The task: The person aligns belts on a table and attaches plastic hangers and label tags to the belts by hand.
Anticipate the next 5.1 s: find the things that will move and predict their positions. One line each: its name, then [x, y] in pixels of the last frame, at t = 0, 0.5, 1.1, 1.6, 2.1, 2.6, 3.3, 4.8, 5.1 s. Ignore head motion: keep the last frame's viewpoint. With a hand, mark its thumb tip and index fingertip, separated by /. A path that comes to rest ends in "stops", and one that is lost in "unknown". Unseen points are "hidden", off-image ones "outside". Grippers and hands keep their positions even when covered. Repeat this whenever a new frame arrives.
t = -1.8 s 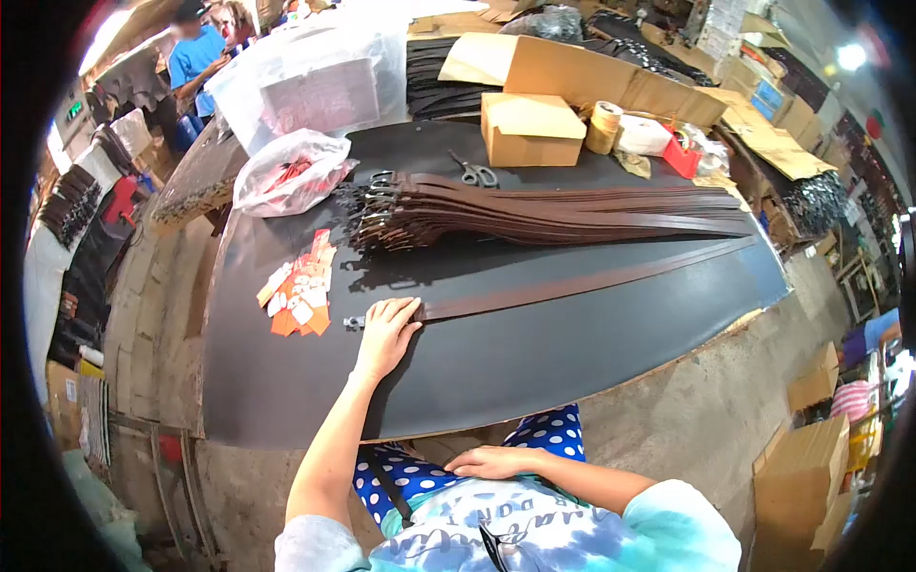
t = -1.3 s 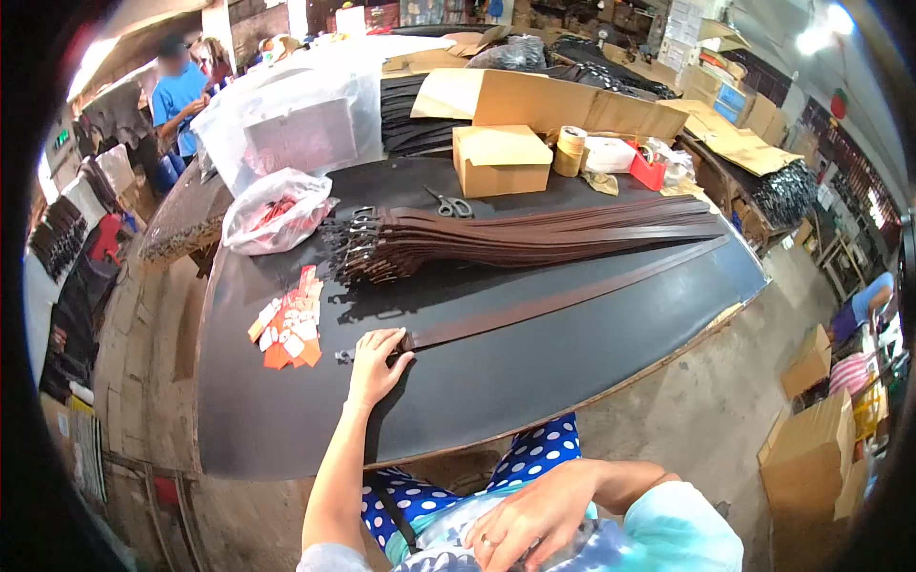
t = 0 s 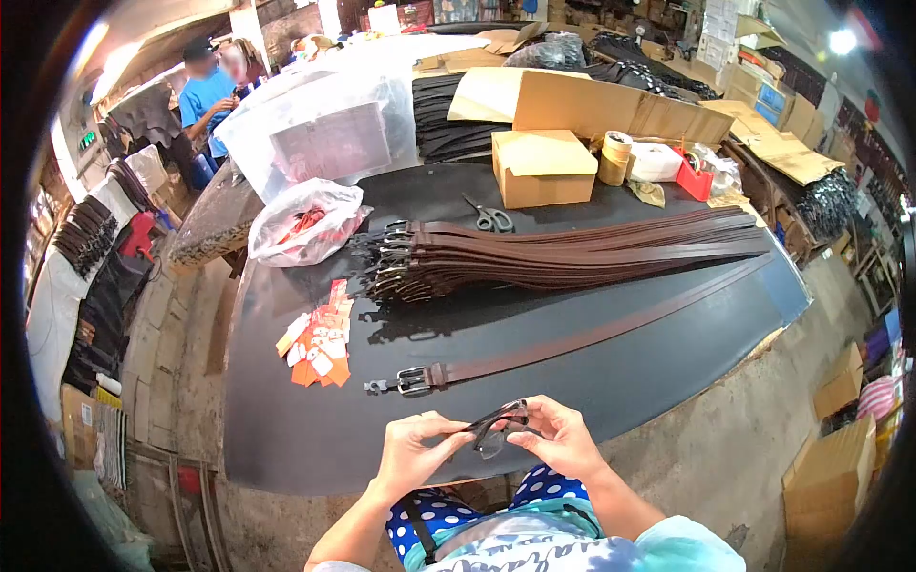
black-framed eyeglasses: [497, 428] [501, 426] [498, 430] [516, 442] [537, 505] [514, 561] hidden hidden hidden
left hand: [467, 438]/[468, 423] [484, 440]/[484, 415] [480, 446]/[482, 426] [488, 442]/[491, 420] [416, 566]/[373, 537] outside unknown
right hand: [508, 440]/[506, 412] [516, 435]/[512, 406] [523, 436]/[517, 406] [569, 435]/[567, 412] [635, 495]/[648, 463] [658, 562]/[687, 564] [730, 557]/outside [656, 341]/[657, 323] [654, 341]/[656, 325]

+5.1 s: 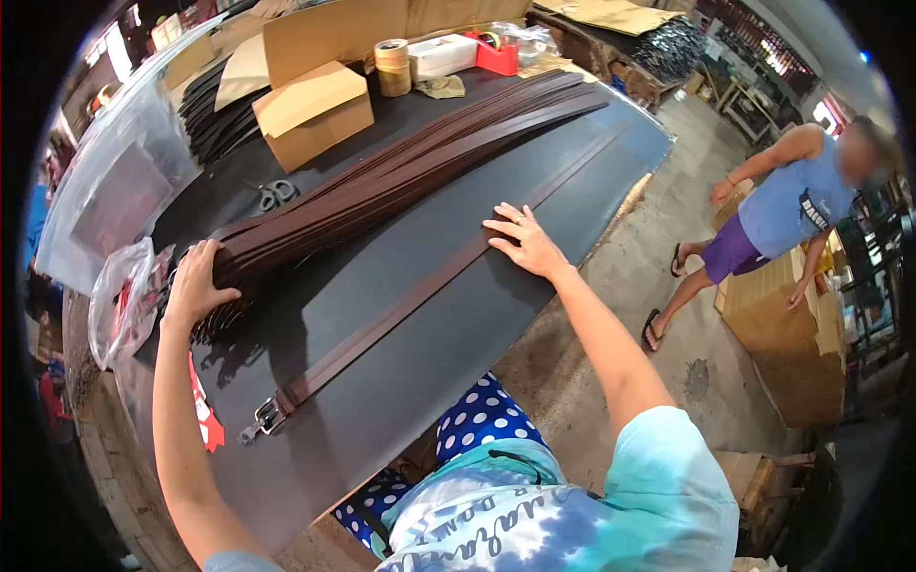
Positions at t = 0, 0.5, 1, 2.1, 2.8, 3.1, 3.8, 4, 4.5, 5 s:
brown leather belt: hidden [421, 181] [399, 260] [397, 287] [436, 257] [443, 278] [418, 308] stops
brown leather belt: hidden hidden hidden [410, 212] [410, 212] [410, 212] [381, 237] [379, 239] [409, 260] [412, 268]
left hand: [232, 298]/[220, 242] [236, 302]/[229, 267] [285, 369]/[273, 335] [291, 406]/[276, 369] [327, 441]/[286, 386] [321, 440]/[291, 395] [254, 358]/[234, 330] [251, 353]/[235, 332] [271, 394]/[257, 369] [273, 395]/[260, 370]
right hand: [492, 243]/[487, 224] [494, 255]/[493, 231] [506, 269]/[501, 246] [508, 267]/[501, 244] [483, 219]/[484, 197] [504, 235]/[504, 217] [443, 217]/[436, 192] [442, 210]/[434, 190] [470, 226]/[461, 213] [471, 239]/[461, 224]

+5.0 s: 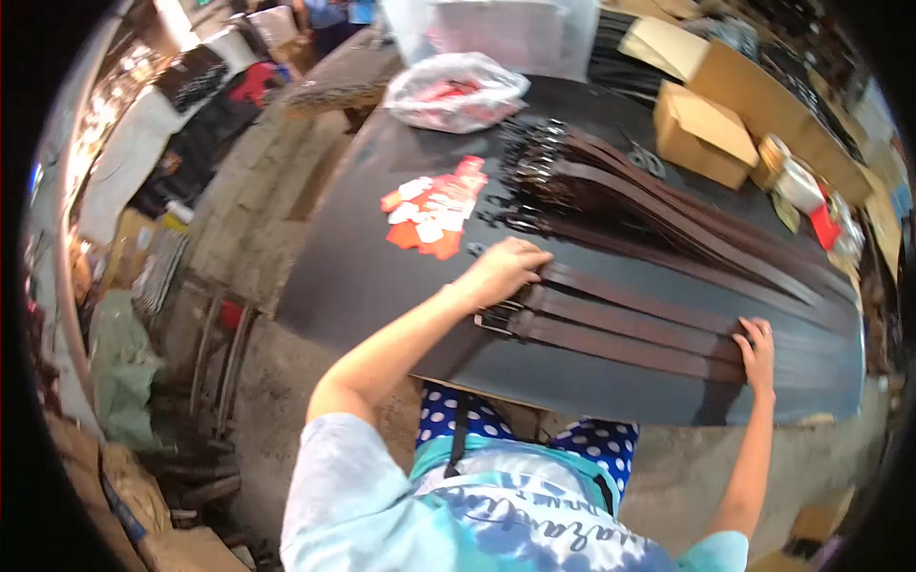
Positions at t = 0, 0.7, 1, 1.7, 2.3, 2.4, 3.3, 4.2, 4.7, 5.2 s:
brown leather belt: [684, 267] [690, 266] [697, 271] [700, 296] [674, 302] stops
left hand: [535, 280]/[548, 256] [546, 236]/[557, 218] [553, 234]/[566, 216] [551, 255]/[563, 239] [536, 255]/[538, 239] [490, 220]/[490, 212] [419, 188]/[411, 191] [433, 188]/[420, 187] [433, 187]/[424, 186] [423, 190]/[418, 187]
right hand: [740, 338]/[744, 322] [745, 302]/[755, 285] [739, 299]/[751, 285] [746, 320]/[753, 311] [752, 330]/[757, 314] [748, 341]/[759, 320] [727, 369]/[730, 358] stops

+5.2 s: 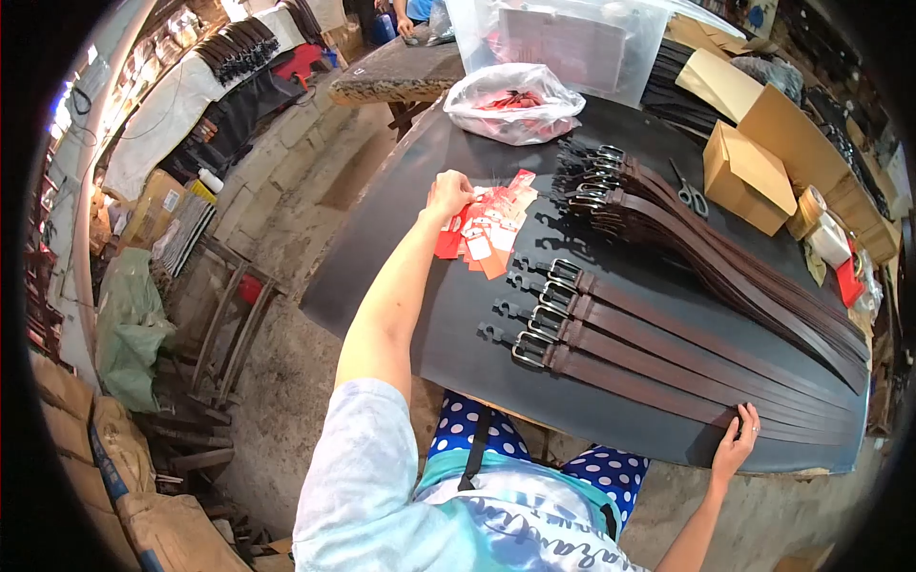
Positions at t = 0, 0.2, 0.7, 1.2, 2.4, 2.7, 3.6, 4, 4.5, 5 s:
red and white label tag: hidden hidden [424, 184] [420, 159] [645, 387] [615, 419] [654, 445] [672, 421] [602, 389] [588, 404]
left hand: [472, 197]/[467, 194] [468, 195]/[465, 192] [458, 200]/[455, 194] [469, 162]/[465, 161] [625, 320]/[629, 310] [571, 359]/[569, 349] [532, 374]/[534, 361] [531, 377]/[537, 359] [525, 364]/[527, 357] [561, 374]/[560, 372]

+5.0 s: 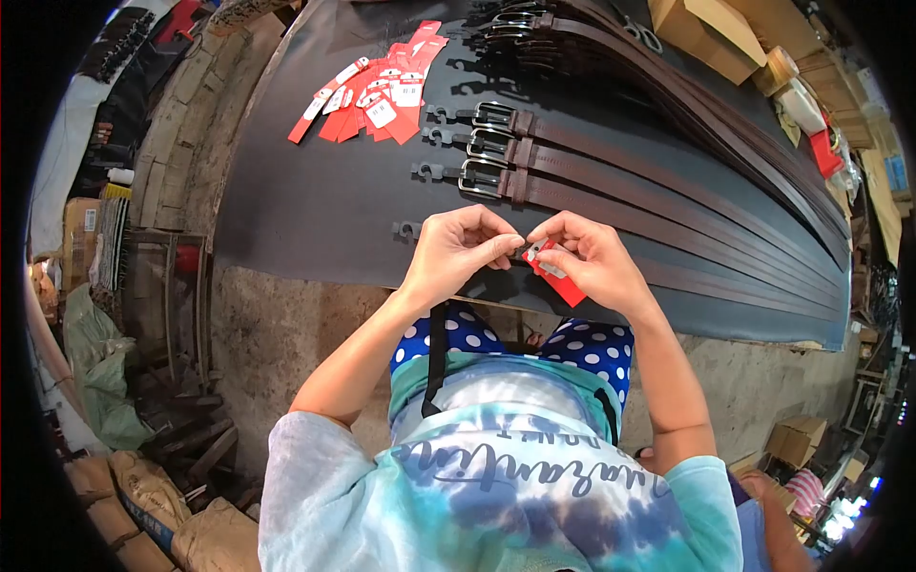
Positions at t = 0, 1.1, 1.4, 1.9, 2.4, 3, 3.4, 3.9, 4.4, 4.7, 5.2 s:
red and white label tag: [555, 275] [540, 289] [541, 287] [542, 291] [533, 260] [536, 254] [549, 248] [540, 247] [522, 247] [515, 248] [524, 248]
left hand: [512, 241]/[511, 238] [506, 258]/[510, 250] [505, 257]/[509, 251] [507, 263]/[512, 257] [515, 239]/[514, 226] [494, 237]/[497, 226] [488, 245]/[492, 234] [472, 253]/[474, 241] [475, 265]/[477, 230] [481, 264]/[485, 223] [487, 263]/[498, 224]
right hand: [541, 255]/[533, 241] [540, 253]/[539, 245] [543, 251]/[540, 243] [542, 256]/[531, 247] [527, 275]/[543, 241] [549, 276]/[548, 256] [560, 265]/[562, 251] [550, 265]/[545, 249] [530, 261]/[527, 246] [523, 267]/[522, 241] [654, 256]/[666, 245]

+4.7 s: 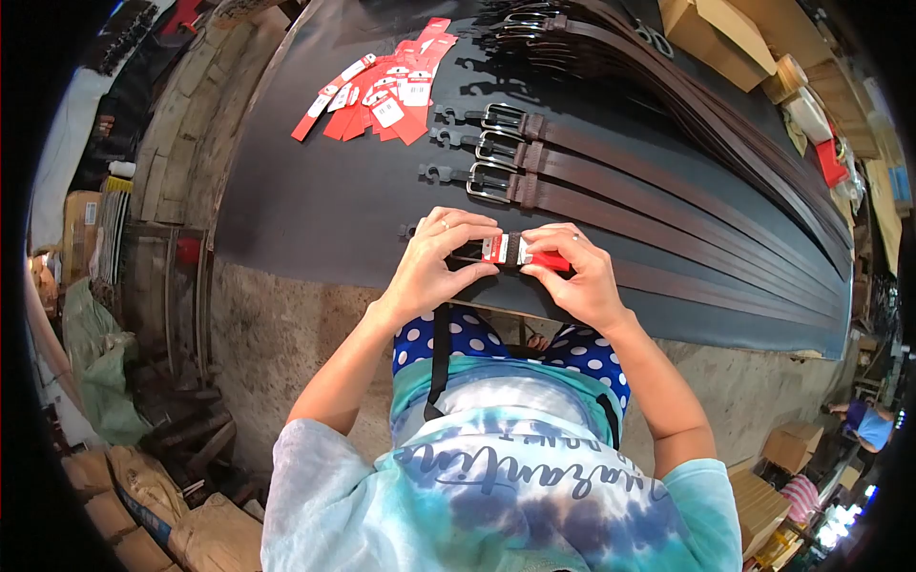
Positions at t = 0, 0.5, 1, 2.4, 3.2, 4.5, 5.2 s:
brown leather belt: [670, 240] [670, 240] [670, 240] [675, 241] [662, 266] stops
brown leather belt: [673, 210] [673, 210] [673, 210] [673, 210] [682, 218] [673, 239] [673, 239]
brown leather belt: [676, 183] [676, 183] [676, 183] [676, 183] [676, 183] [671, 185] [675, 215]
left hand: [489, 269]/[495, 228] [496, 268]/[507, 229] [487, 266]/[510, 227] [493, 201]/[507, 180] [497, 165]/[512, 146] [500, 130]/[508, 114] [521, 141]/[527, 127]
right hand: [531, 273]/[531, 247] [661, 264]/[674, 253] [695, 308]/[717, 294] [730, 270]/[739, 251] [747, 256]/[757, 244] [735, 225]/[742, 204] [738, 249]/[739, 233]

